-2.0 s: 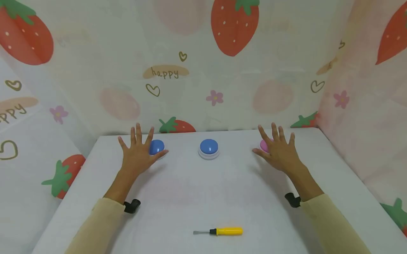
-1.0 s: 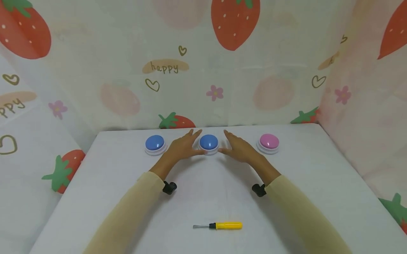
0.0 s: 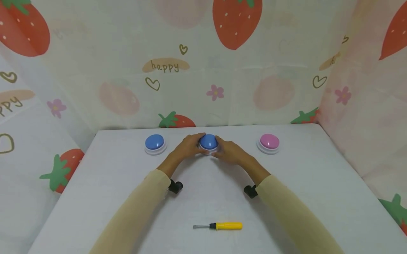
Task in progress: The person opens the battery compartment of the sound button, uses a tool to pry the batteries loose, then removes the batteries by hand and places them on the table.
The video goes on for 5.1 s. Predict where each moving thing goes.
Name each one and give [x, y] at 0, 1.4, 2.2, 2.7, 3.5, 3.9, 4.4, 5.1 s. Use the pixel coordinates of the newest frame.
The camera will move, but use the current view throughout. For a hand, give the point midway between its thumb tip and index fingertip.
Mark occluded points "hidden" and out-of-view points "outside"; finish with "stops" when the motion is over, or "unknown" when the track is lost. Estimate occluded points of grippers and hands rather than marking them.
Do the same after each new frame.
blue sound button with white base: [209, 144] [211, 156] [211, 160] [212, 162] [209, 165] [208, 163] [210, 172] [215, 161]
white battery cover: hidden hidden hidden hidden hidden hidden [216, 174] [218, 166]
left hand: [204, 142] [203, 154] [203, 158] [204, 160] [204, 159] [204, 158] [205, 164] [204, 159]
right hand: [211, 144] [215, 156] [216, 156] [216, 157] [215, 158] [215, 160] [214, 163] [216, 159]

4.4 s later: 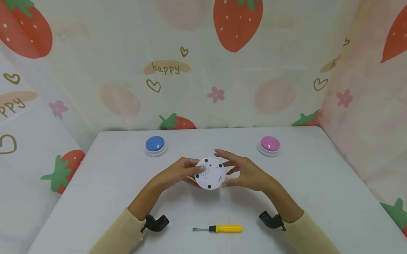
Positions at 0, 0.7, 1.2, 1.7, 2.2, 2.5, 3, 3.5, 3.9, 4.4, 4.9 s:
blue sound button with white base: [210, 174] [215, 163] [213, 161] [211, 162] [210, 165] [210, 168] [211, 175] [210, 183] [209, 184] [209, 182] [204, 181]
white battery cover: [216, 176] [218, 168] [215, 166] [213, 167] [212, 170] [211, 173] [212, 179] [210, 187] [210, 189] [210, 187] [206, 187]
left hand: [205, 165] [204, 161] [206, 160] [207, 160] [206, 163] [207, 164] [208, 172] [207, 179] stops
right hand: [214, 165] [216, 161] [215, 160] [214, 162] [214, 164] [213, 166] [214, 173] [214, 180] [214, 180] [221, 189] [207, 183]

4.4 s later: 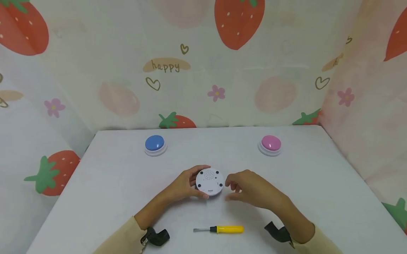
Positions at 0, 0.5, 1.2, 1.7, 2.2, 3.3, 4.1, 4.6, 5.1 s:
white battery cover: [211, 187] [207, 187] [206, 185] [205, 184] [206, 184] [207, 182] [216, 179] [241, 177] [264, 177]
right hand: [222, 189] [207, 183] [207, 186] [206, 186] [208, 184] [212, 180] [220, 178] [240, 175] [261, 175]

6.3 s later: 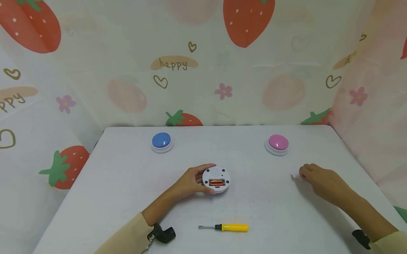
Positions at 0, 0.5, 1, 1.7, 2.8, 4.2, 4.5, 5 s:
yellow-handled screwdriver: [225, 227] [225, 227] [225, 227] [225, 227] [223, 228] [236, 184] [240, 175] [243, 174]
right hand: [296, 176] [295, 178] [288, 180] [241, 208] [224, 225] [231, 184] [234, 176] [237, 174]

